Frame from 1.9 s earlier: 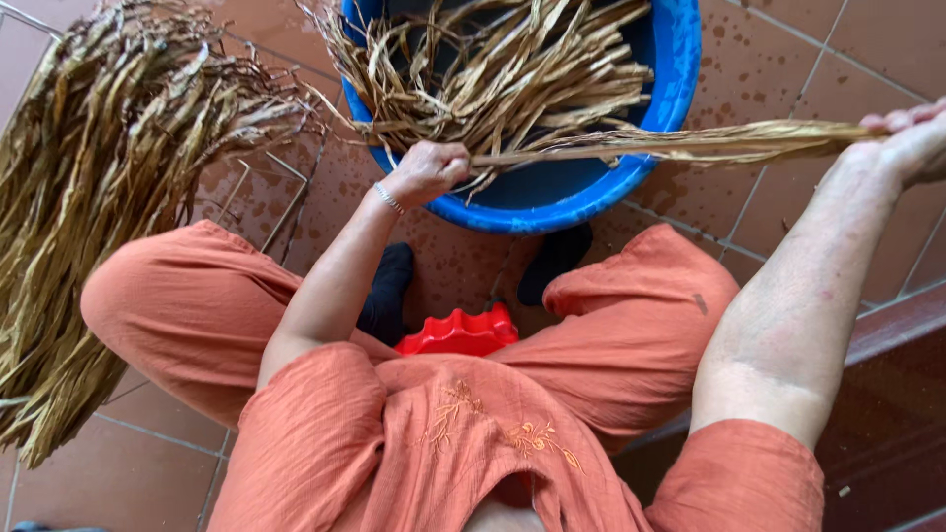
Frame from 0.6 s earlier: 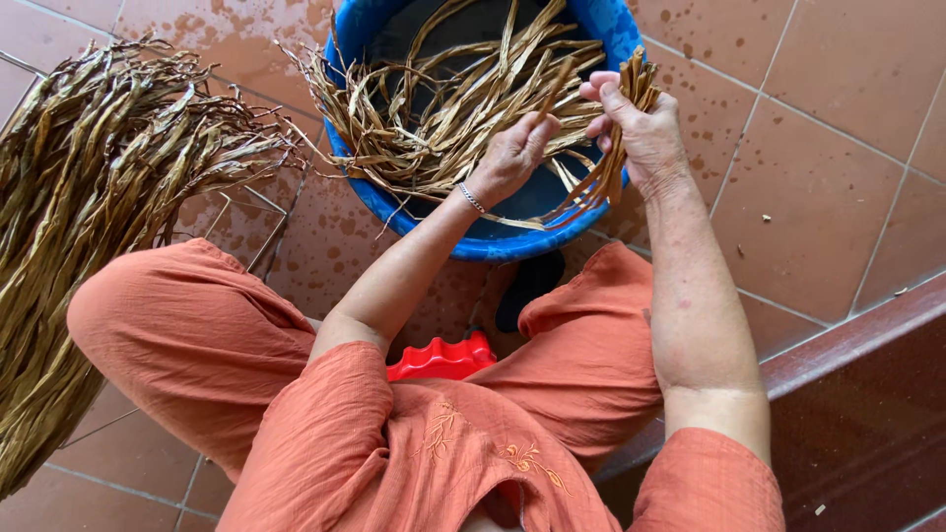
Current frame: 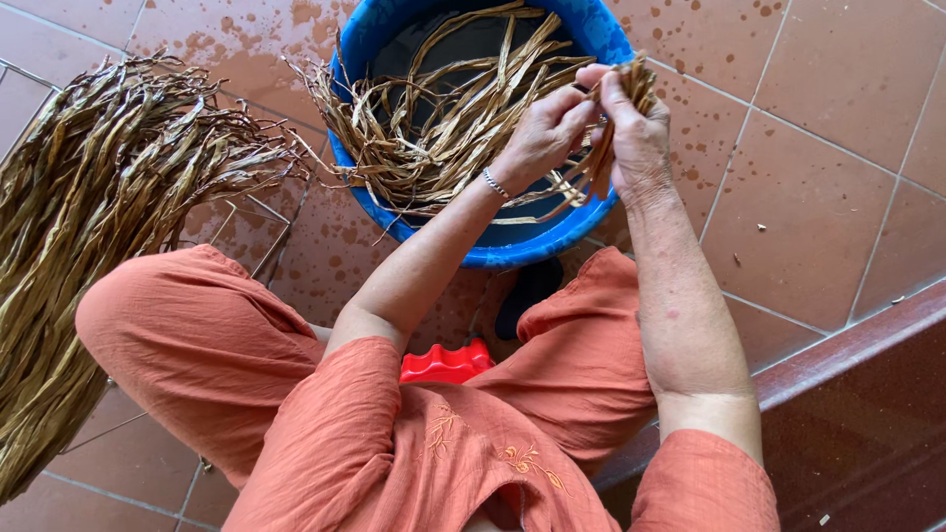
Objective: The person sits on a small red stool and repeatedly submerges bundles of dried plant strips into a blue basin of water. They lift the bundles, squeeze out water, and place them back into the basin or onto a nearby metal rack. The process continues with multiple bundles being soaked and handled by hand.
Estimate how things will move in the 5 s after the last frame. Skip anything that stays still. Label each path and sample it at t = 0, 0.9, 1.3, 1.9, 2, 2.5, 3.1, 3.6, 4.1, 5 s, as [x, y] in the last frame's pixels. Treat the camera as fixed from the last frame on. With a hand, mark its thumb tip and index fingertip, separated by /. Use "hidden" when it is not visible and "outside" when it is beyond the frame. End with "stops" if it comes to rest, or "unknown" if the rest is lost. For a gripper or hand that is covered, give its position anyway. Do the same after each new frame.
bundle of dried plant strips: [603, 145] [661, 146] [687, 180] [597, 164] [583, 170] [605, 179] [623, 152] [592, 160] [642, 142] [672, 170]
left hand: [589, 104]/[596, 115] [580, 191]/[576, 196] [496, 221]/[493, 228] [487, 178]/[491, 167] [495, 171]/[499, 150] [526, 167]/[530, 133] [548, 194]/[551, 167] [588, 122]/[591, 125] [573, 188]/[573, 192] [461, 217]/[468, 209]
right hand: [610, 79]/[593, 82] [818, 68]/[789, 74] [899, 136]/[866, 131] [620, 102]/[615, 99] [590, 116]/[588, 113] [600, 114]/[601, 118] [634, 87]/[635, 87] [614, 79]/[591, 92] [763, 56]/[745, 59] [836, 101]/[824, 94]

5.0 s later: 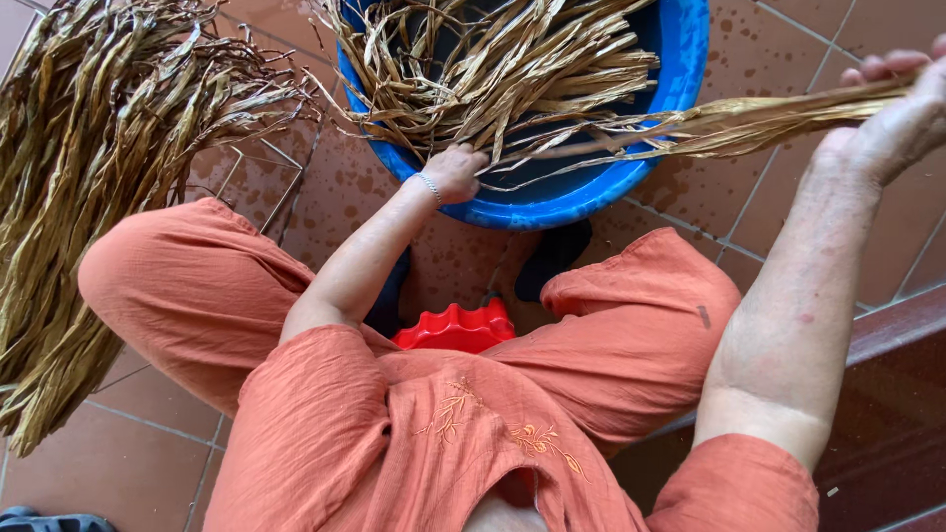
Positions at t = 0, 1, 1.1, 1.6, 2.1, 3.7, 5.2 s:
bundle of dried plant strips: [732, 126] [668, 120] [672, 115] [654, 107] [708, 85] hidden [535, 164]
left hand: [485, 171]/[492, 161] [576, 133]/[593, 113] [584, 139]/[600, 120] [654, 49]/[657, 52] [671, 97]/[680, 96] [502, 159]/[512, 121] [473, 171]/[468, 165]
right hand: outside [700, 20]/[696, 23] [707, 17]/[704, 23] [681, 26]/[660, 22] outside unknown

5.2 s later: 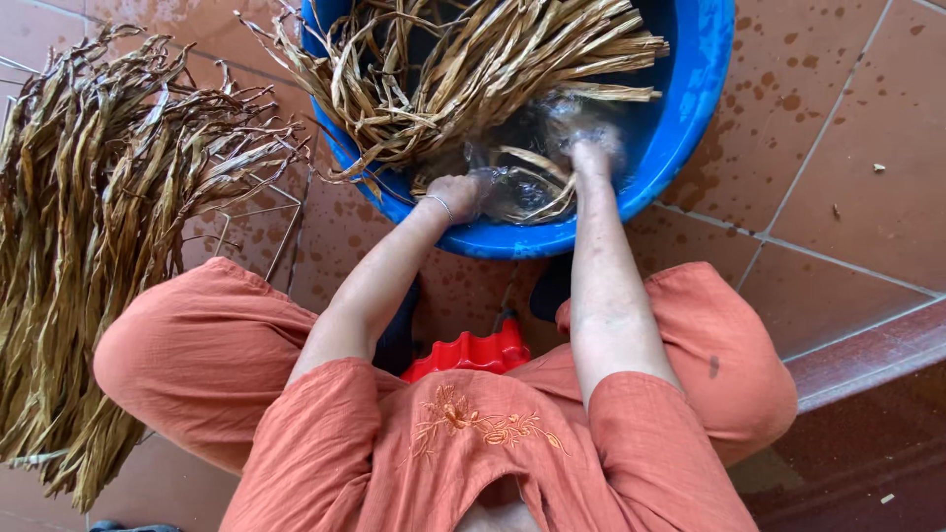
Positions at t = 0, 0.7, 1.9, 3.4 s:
bundle of dried plant strips: [540, 177] [553, 135] [549, 72] [464, 51]
left hand: [474, 191]/[468, 183] [463, 176]/[445, 158] [564, 119]/[548, 94] [401, 50]/[386, 29]
right hand: [543, 125]/[556, 114] [696, 32]/[673, 45] [577, 68]/outside [516, 87]/[531, 89]

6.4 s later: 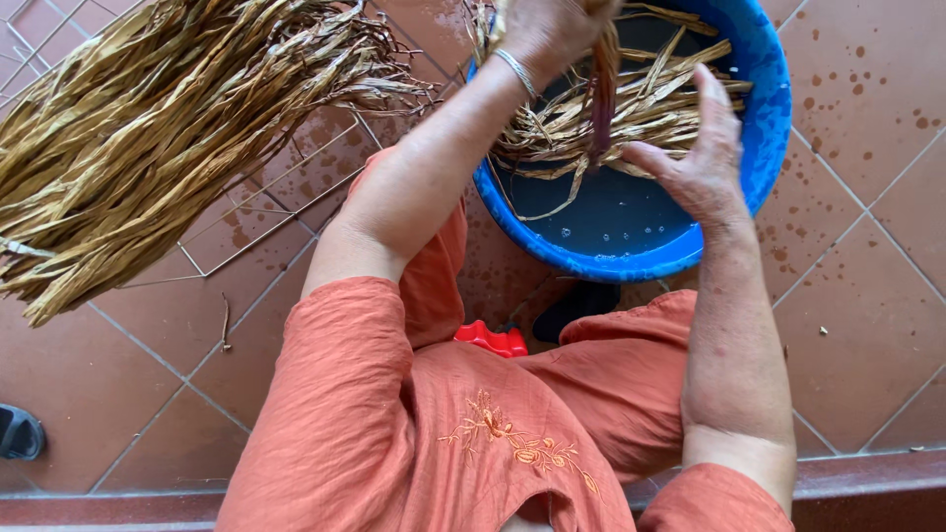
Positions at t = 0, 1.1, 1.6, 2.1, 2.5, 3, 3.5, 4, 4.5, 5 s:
bundle of dried plant strips: [603, 81] outside [179, 165] [195, 155] [198, 154] hidden hidden hidden hidden hidden
right hand: [629, 153]/[701, 73] [521, 7]/outside [581, 115]/[586, 105] [682, 113]/[688, 102] [699, 133]/[702, 122] [705, 166]/[710, 156] [704, 182]/[711, 170] [714, 166]/[699, 184] [795, 129]/[772, 126] [790, 140]/[752, 139]

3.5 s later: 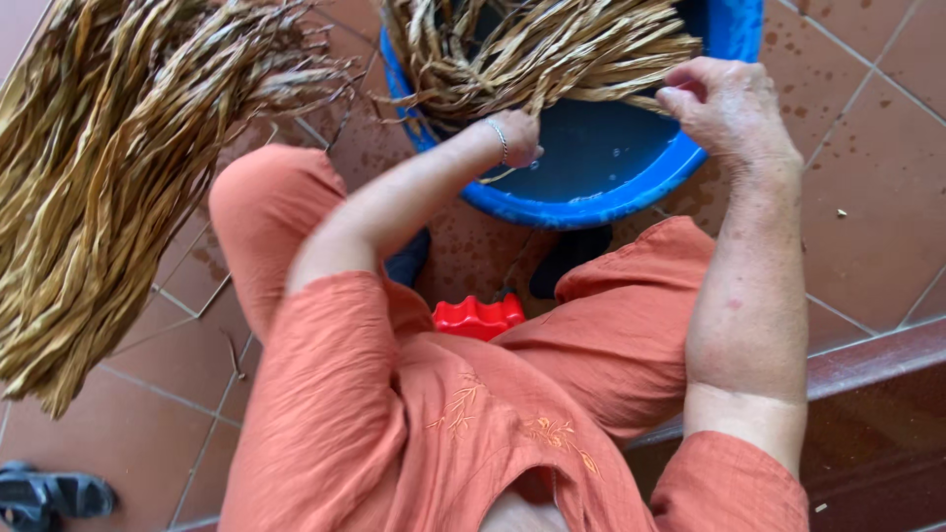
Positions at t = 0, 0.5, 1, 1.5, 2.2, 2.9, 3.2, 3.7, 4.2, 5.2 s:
thin bunch of dried plant strips: hidden hidden [676, 84] [690, 94] [730, 109] [725, 143] [708, 149] [686, 119] [676, 140] [710, 134]
left hand: [546, 151]/[526, 133] [604, 88]/[608, 83] [622, 129]/[628, 109] [704, 55]/[701, 78] [696, 121]/[688, 133] [602, 146]/[593, 155] [524, 125]/[517, 139] [534, 130]/[546, 119] [591, 111]/[596, 92] [671, 99]/[684, 81]
right hand: [663, 96]/[669, 79] [673, 72]/[663, 96] [754, 5]/[727, 8] [747, 21]/[704, 32] [880, 19]/[855, 48] outside outside [832, 70]/[820, 68] [761, 75]/[745, 77] [758, 36]/[748, 29]

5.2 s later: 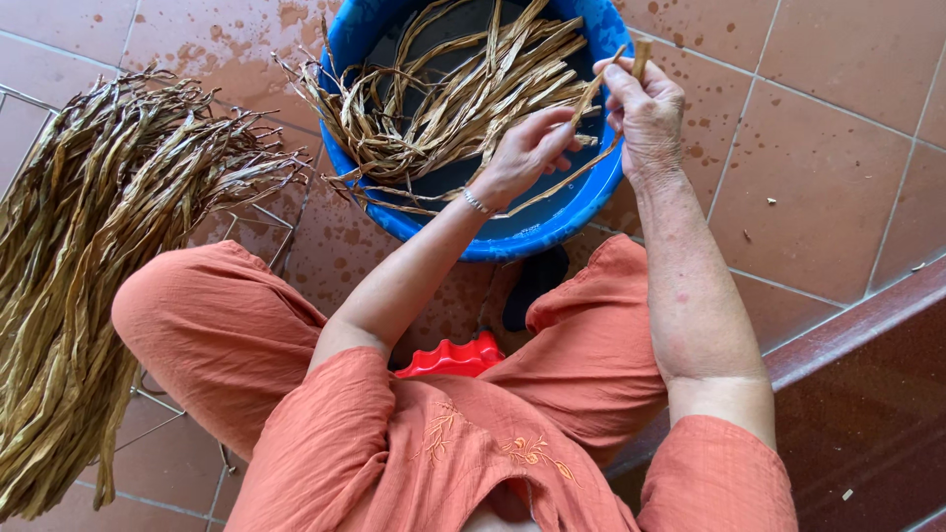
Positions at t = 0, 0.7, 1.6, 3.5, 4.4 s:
thin bunch of dried plant strips: [603, 151] [617, 154] [625, 152] [627, 148] [649, 167]
left hand: [565, 129]/[575, 114] [564, 171]/[558, 182] [518, 160]/[515, 142] [579, 172]/[579, 183] [450, 202]/[452, 203]
right hand: [613, 68]/[605, 64] [772, 24]/[738, 45] [715, 57]/[696, 57] [796, 50]/[775, 85] [850, 90]/[830, 86]

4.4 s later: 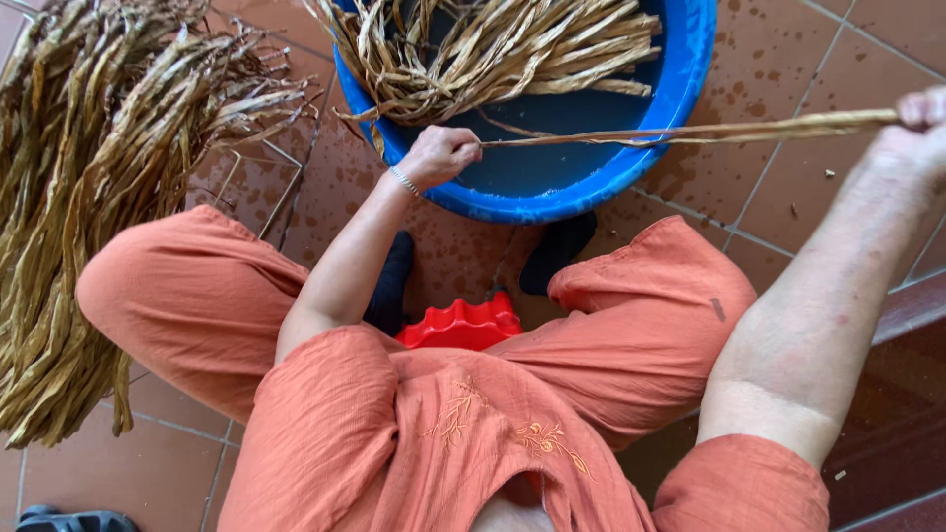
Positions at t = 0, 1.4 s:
thin bunch of dried plant strips: [709, 133] [642, 137]
left hand: [475, 154]/[477, 155] [544, 68]/[554, 68]
right hand: outside [672, 30]/[658, 32]

